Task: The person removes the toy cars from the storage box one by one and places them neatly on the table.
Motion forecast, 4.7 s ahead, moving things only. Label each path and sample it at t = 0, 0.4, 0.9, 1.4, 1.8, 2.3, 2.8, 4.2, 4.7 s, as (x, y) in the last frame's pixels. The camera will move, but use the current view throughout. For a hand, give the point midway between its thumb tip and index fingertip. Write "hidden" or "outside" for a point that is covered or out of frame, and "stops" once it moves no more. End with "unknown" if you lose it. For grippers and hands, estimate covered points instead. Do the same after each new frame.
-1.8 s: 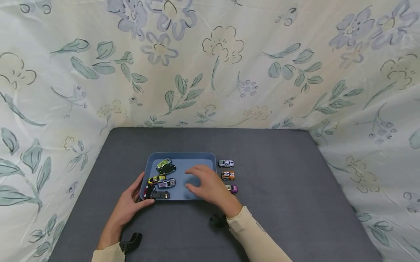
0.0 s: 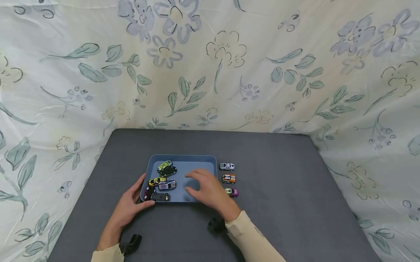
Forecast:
silver and purple toy car: (167, 186) (167, 186) (167, 186) (167, 186) (167, 186) (167, 186) (166, 186) (181, 182) (186, 184)
right hand: (186, 184) (184, 184) (181, 183) (177, 185) (171, 186) (168, 187) (169, 185) (184, 183) (189, 183)

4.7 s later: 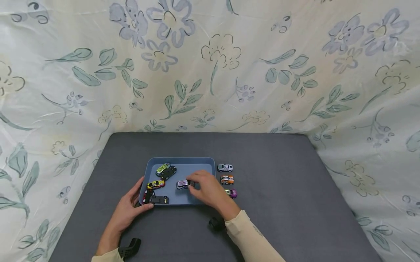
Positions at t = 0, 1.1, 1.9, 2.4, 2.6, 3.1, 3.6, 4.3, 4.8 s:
silver and purple toy car: (185, 184) (200, 180) (215, 179) (228, 182) (231, 183) (240, 184) (244, 187) (245, 193) (245, 193)
right hand: (188, 184) (204, 181) (219, 180) (232, 184) (237, 184) (245, 185) (250, 188) (251, 193) (251, 195)

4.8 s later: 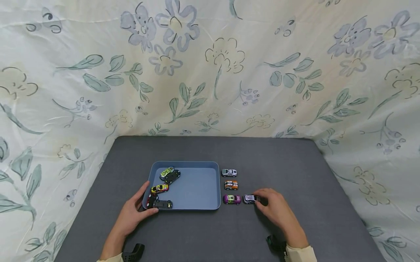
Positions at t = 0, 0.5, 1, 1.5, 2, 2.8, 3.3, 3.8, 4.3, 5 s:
right hand: (256, 200) (256, 199) (254, 195) (240, 191) (218, 191) (177, 200) (166, 208) (164, 210) (163, 208) (162, 206)

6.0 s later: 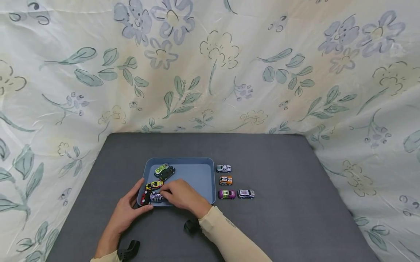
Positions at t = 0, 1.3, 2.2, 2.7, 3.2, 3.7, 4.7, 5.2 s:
white, blue and pink toy car with black underside: (158, 197) (167, 191) (180, 184) (186, 182) (192, 180) (197, 178) (211, 176) (222, 175)
right hand: (160, 194) (169, 190) (182, 184) (188, 182) (194, 180) (200, 179) (214, 177) (225, 175)

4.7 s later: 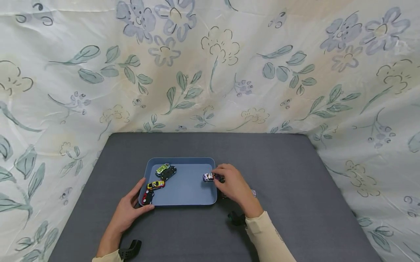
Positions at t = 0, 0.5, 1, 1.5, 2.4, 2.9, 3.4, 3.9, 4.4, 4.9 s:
white, blue and pink toy car with black underside: (211, 177) (222, 175) (236, 175) (243, 178) stops
right hand: (214, 178) (225, 175) (240, 176) (247, 178) (247, 181) (238, 169) (193, 180) (174, 187) (161, 192) (156, 194)

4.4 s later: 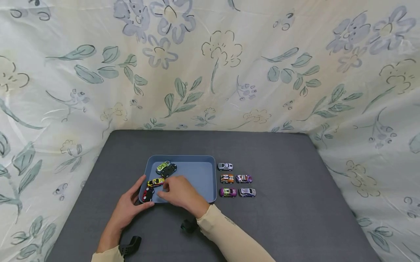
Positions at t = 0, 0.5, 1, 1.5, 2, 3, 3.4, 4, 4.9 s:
red toy car: (148, 194) (148, 194) (147, 194) (149, 194) (153, 197) (151, 195) (159, 190) (175, 178) (203, 167)
right hand: (162, 192) (158, 194) (150, 191) (153, 192) (153, 192) (153, 197) (160, 193) (174, 181) (203, 169)

